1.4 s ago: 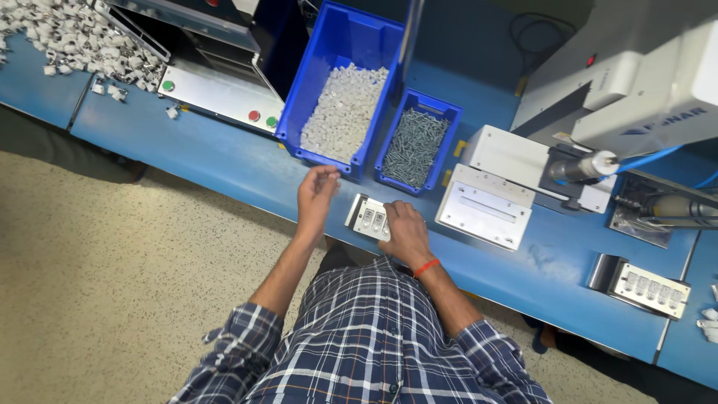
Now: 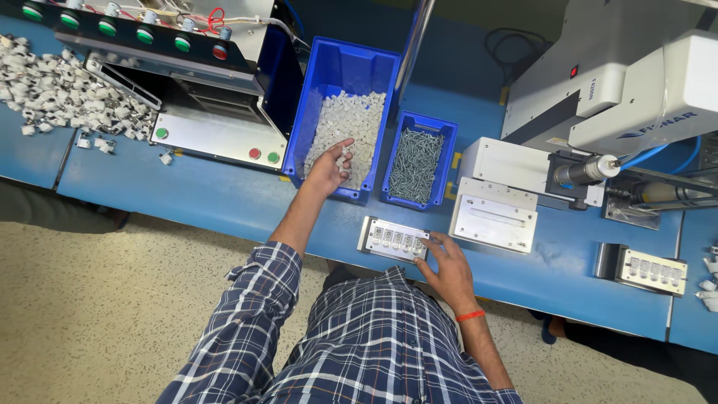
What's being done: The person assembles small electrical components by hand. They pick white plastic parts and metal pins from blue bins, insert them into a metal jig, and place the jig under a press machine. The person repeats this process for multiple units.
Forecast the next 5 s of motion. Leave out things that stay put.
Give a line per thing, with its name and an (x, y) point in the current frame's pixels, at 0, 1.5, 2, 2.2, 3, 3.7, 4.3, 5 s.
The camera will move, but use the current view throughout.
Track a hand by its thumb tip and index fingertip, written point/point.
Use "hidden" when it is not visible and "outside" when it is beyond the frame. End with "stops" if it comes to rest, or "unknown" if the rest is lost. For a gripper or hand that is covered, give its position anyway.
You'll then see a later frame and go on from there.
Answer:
handful of small white plastic parts: (340, 164) (389, 235) (369, 242) (365, 245) (370, 252) (375, 262) (387, 260) (371, 265)
left hand: (343, 148)/(351, 140) (385, 217)/(393, 219) (366, 222)/(374, 232) (367, 228)/(375, 231) (372, 237)/(380, 236) (388, 244)/(391, 252) (389, 246)/(403, 249) (379, 250)/(386, 252)
right hand: (416, 261)/(424, 240) (408, 242)/(408, 236) (428, 256)/(428, 249) (430, 252)/(429, 246) (421, 246)/(422, 244) (420, 254)/(425, 249) (416, 248)/(416, 242) (412, 246)/(414, 243)

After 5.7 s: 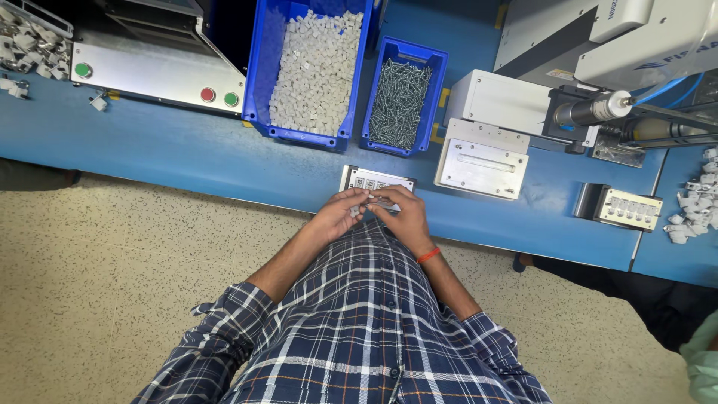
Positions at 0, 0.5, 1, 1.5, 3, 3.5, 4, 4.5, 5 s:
handful of small white plastic parts: (355, 210) (353, 211) (348, 207) (352, 201) (338, 200) (336, 200) (340, 194) (351, 188) hidden
left hand: (364, 194)/(369, 193) (358, 202)/(367, 196) (349, 202)/(362, 189) (351, 195)/(365, 180) (338, 188)/(349, 185) (337, 189)/(344, 185) (339, 191)/(345, 184) (347, 188)/(350, 183) (303, 101)/(292, 75)
right hand: (372, 206)/(373, 191) (388, 190)/(390, 185) (383, 187)/(386, 182) (374, 191)/(373, 182) (379, 188)/(379, 182) (374, 183)/(376, 178) (373, 186)/(374, 180) (353, 191)/(352, 180) (373, 184)/(373, 176)

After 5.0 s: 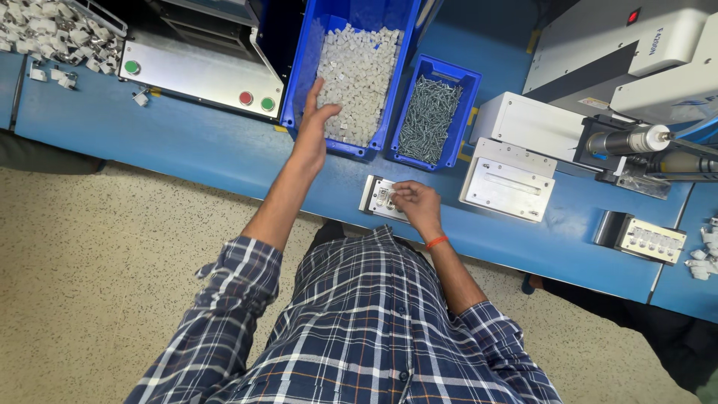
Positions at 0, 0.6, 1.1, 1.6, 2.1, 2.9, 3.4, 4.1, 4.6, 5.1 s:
five-slot metal jig plate: (396, 200) (396, 200) (396, 200) (396, 200) (396, 200) (396, 200) (400, 202) (370, 203) (372, 191) (374, 188)
bunch of assembled white electrical components: hidden hidden (387, 201) (394, 198) (401, 205) (377, 194) (368, 200) (311, 179) (98, 111) hidden
left hand: (334, 111)/(326, 85) (324, 177)/(326, 166) (374, 204)/(379, 187) (381, 196)/(381, 183) (397, 207)/(398, 191) (370, 182)/(376, 185) (361, 185)/(373, 188) (313, 160)/(328, 157) (66, 100)/(73, 83) (139, 110)/(152, 116)
right hand: (393, 197)/(393, 189) (386, 196)/(388, 192) (389, 207)/(393, 192) (408, 214)/(416, 200) (417, 215)/(425, 201) (426, 209)/(430, 201) (420, 212)/(424, 201) (298, 197)/(286, 165) (355, 186)/(357, 168) (366, 208)/(374, 173)

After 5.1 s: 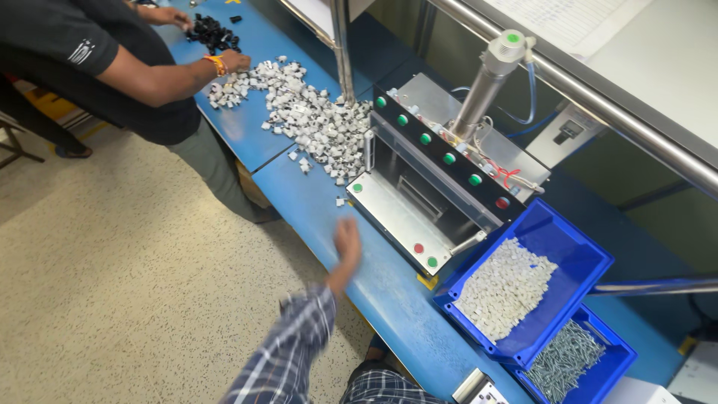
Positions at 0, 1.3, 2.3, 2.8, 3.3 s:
five-slot metal jig plate: (489, 395) outside outside stops
left hand: (351, 215)/(352, 220) outside/(509, 351) outside/(507, 360) stops
right hand: outside/(494, 379) outside outside outside outside

